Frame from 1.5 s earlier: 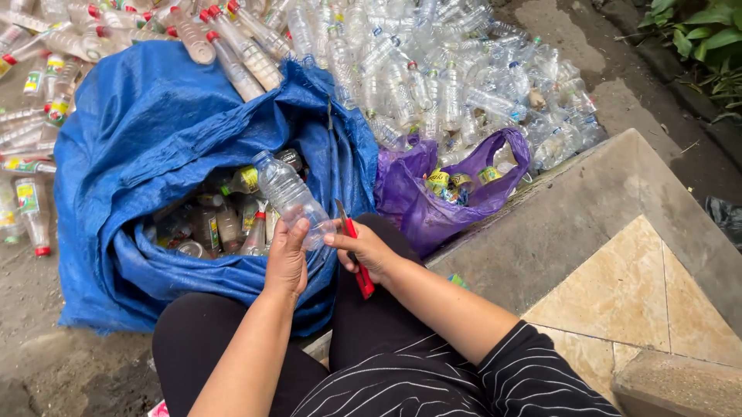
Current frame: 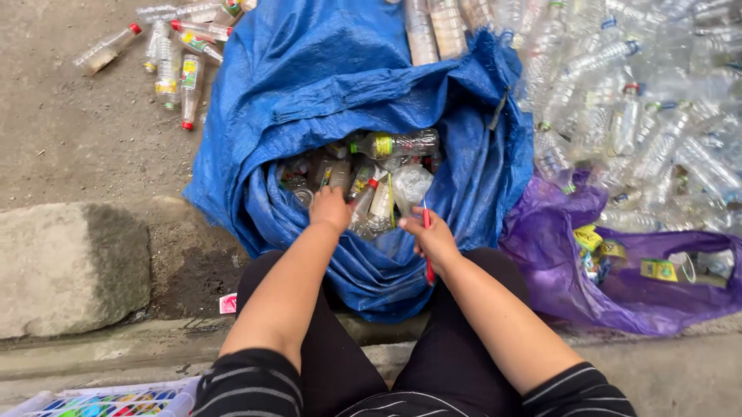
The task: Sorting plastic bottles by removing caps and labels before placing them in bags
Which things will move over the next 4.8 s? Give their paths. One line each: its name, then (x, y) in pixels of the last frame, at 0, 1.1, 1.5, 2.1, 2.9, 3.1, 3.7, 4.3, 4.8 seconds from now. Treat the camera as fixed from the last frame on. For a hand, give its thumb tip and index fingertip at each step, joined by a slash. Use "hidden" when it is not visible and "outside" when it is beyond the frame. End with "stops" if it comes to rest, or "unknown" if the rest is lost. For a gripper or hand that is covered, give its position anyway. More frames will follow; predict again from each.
red utility knife: (428, 243) (438, 231) (438, 227) (438, 230) (436, 240) (438, 241) (447, 237) (480, 257) (487, 280)
slim bottle with red cap: (336, 180) (331, 171) (367, 140) (392, 3) outside stops
clear Rizki oil bottle: (398, 145) (398, 145) (398, 145) (398, 145) (398, 145) (398, 145) (410, 162) (416, 237) (383, 297)
green bottle cap: (354, 147) (354, 147) hidden hidden hidden hidden (371, 169) (347, 190) (285, 254)
yellow Rizki label: (381, 145) (381, 145) (381, 145) (381, 145) (381, 145) (381, 145) (406, 161) (405, 233) (359, 294)
left hand: (348, 207)/(339, 194) (333, 176)/(307, 160) (309, 153)/(313, 165) (371, 79)/(362, 96) (365, 153)/(359, 175) (368, 156)/(356, 168) (377, 169)/(369, 164) (357, 191)/(352, 164) (308, 235)/(304, 216)
right hand: (402, 219)/(415, 209) (416, 210)/(428, 206) (420, 204)/(432, 203) (422, 204)/(432, 203) (418, 212)/(423, 212) (421, 215)/(426, 215) (437, 205)/(442, 207) (494, 205)/(466, 216) (492, 255)/(472, 230)

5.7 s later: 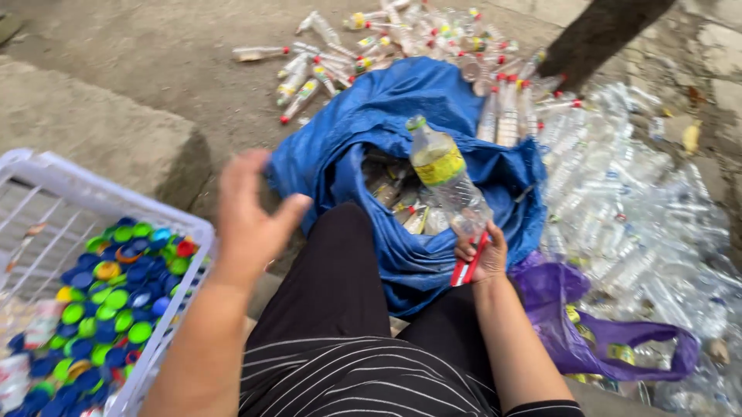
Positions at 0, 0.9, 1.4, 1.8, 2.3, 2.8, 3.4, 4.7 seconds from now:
red utility knife: (471, 257) (472, 243) (467, 238) (467, 239) (462, 244) (464, 258) (464, 229) (483, 246)
clear Rizki oil bottle: (448, 177) (447, 183) (453, 187) (452, 187) (449, 187) (445, 182) (449, 193) (451, 203)
yellow Rizki label: (439, 164) (451, 169) (456, 179) (454, 178) (453, 178) (449, 168) (456, 172) (464, 185)
left hand: (308, 201)/(270, 157) (450, 212)/(437, 192) (452, 221)/(439, 193) (450, 220)/(439, 191) (447, 218)/(436, 190) (444, 210)/(433, 188) (444, 207)/(440, 194) (432, 217)/(444, 208)
right hand: (491, 221)/(467, 215) (480, 210)/(477, 193) (479, 203)/(479, 188) (479, 202)/(477, 187) (472, 212)/(470, 196) (466, 227)/(466, 212) (456, 224)/(473, 197) (492, 215)/(494, 200)

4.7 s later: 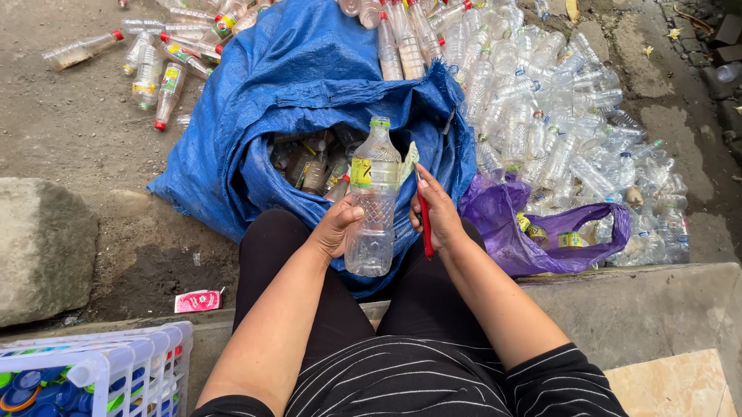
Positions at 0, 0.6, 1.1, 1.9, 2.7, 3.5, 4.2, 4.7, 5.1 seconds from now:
red utility knife: (424, 218) (429, 225) (402, 208) (418, 228) (410, 242) (420, 237) (463, 220) (537, 248) (540, 276)
clear Rizki oil bottle: (373, 197) (361, 188) (370, 196) (367, 189) (375, 196) (378, 195) (366, 203) (364, 196) (370, 196)
yellow Rizki label: (380, 170) (373, 166) (378, 173) (382, 164) (392, 182) (402, 179) (439, 167) (542, 196) (557, 239)
left hand: (361, 212)/(370, 193) (368, 201)/(352, 186) (376, 209)/(359, 191) (367, 203)/(362, 186) (390, 219)/(373, 196) (390, 207)/(370, 197) (354, 221)/(377, 202) (368, 220)/(364, 192) (373, 221)/(369, 192)
right hand: (422, 183)/(419, 164) (421, 190)/(430, 159) (392, 213)/(399, 172) (417, 197)/(410, 179) (407, 196)/(398, 181) (422, 193)/(410, 178) (471, 182)/(468, 171) (566, 215)/(570, 209) (554, 246)/(544, 253)

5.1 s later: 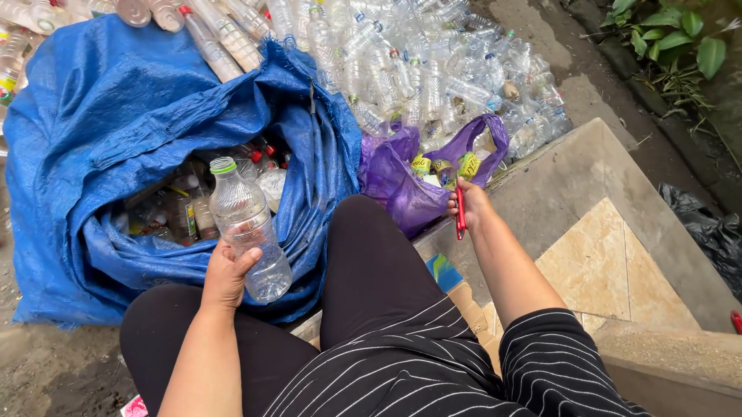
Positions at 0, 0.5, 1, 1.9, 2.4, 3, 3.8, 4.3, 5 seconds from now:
red utility knife: (460, 208) (371, 245) (338, 257) (414, 147) (355, 150) (309, 220) (309, 226) (313, 219) (309, 234)
clear Rizki oil bottle: (249, 229) (257, 214) (259, 206) (402, 91) hidden hidden hidden hidden hidden
yellow Rizki label: (461, 167) (426, 172) stops
clear Rizki oil bottle: hidden hidden hidden hidden hidden hidden hidden (225, 232) (241, 178)
yellow Rizki label: hidden hidden hidden hidden hidden hidden hidden (253, 237) (240, 164)
left hand: (265, 255)/(248, 225) (277, 230)/(260, 211) (273, 217)/(260, 204) (263, 219)/(256, 219) (280, 228)/(272, 226) (276, 243)/(263, 242) (267, 258)/(243, 260) (223, 227)/(182, 223) (210, 235)/(250, 230)
right hand: (461, 175)/(455, 185) (343, 234)/(338, 217) (308, 258)/(304, 241) (409, 102)/(415, 123) (333, 111)/(344, 119) (282, 203)/(289, 203) (284, 212)/(295, 209) (289, 204)/(298, 202) (276, 220)/(279, 207)

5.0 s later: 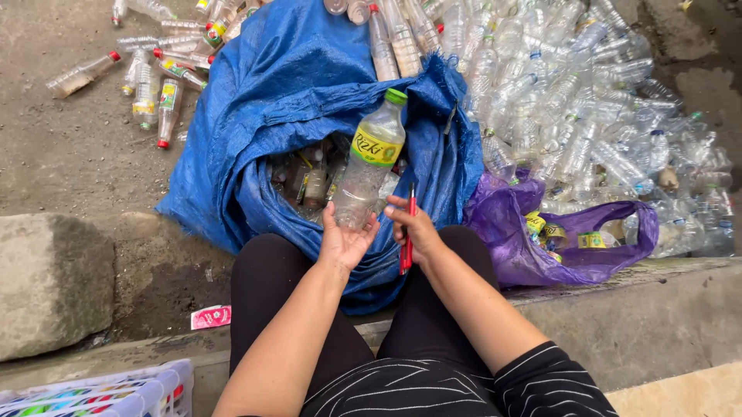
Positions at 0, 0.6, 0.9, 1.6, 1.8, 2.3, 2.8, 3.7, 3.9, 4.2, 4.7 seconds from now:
red utility knife: (408, 232) (409, 235) (438, 246) (467, 263) (471, 260) (477, 236) (459, 225) (417, 267) (418, 263) (419, 251) (395, 253)
clear Rizki oil bottle: (371, 160) (371, 153) (378, 170) (395, 218) (397, 218) (397, 208) (382, 183) (354, 178) (352, 185) (342, 197) (358, 203)
green bottle cap: (395, 97) (366, 75) (341, 97) (325, 169) (327, 174) (321, 174) (185, 192) hidden hidden hidden hidden
yellow Rizki label: (376, 147) (370, 145) (368, 151) (374, 205) (378, 206) (373, 198) (357, 171) (340, 159) (336, 168) (332, 183) (355, 195)
left hand: (328, 198)/(358, 207) (344, 203)/(389, 215) (327, 187)/(340, 185) (324, 187)/(323, 164) (328, 186)/(325, 168) (323, 175)/(316, 181) (192, 197)/(201, 201) (316, 239)/(288, 220) (375, 223)/(343, 202) (362, 218)/(336, 206) (374, 231)/(348, 205)
right hand: (387, 208)/(391, 197) (376, 233)/(390, 200) (419, 233)/(413, 209) (464, 248)/(438, 238) (465, 250)/(445, 237) (446, 245)/(453, 206) (434, 225)/(440, 193) (409, 241)/(394, 219) (406, 244)/(398, 224) (415, 222)/(408, 215) (383, 214)/(379, 188)

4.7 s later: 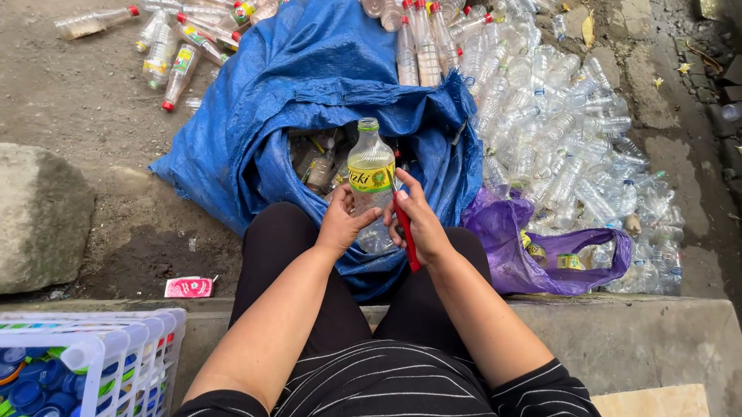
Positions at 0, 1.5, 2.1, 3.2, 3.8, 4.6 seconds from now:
red utility knife: (406, 232) (405, 243) (408, 244) (407, 213) (418, 241) (408, 216)
clear Rizki oil bottle: (372, 185) (372, 186) (365, 184) (379, 198) (380, 198) (385, 203)
yellow Rizki label: (371, 177) (370, 176) (360, 165) (380, 172) (383, 172) (386, 178)
left hand: (384, 214)/(361, 187) (382, 209)/(362, 185) (374, 201)/(356, 186) (381, 207)/(369, 198) (380, 208)/(372, 199) (387, 212)/(375, 203)
right hand: (404, 191)/(399, 171) (401, 209)/(398, 183) (402, 214)/(400, 190) (399, 210)/(402, 181) (411, 203)/(403, 180) (404, 204)/(403, 179)

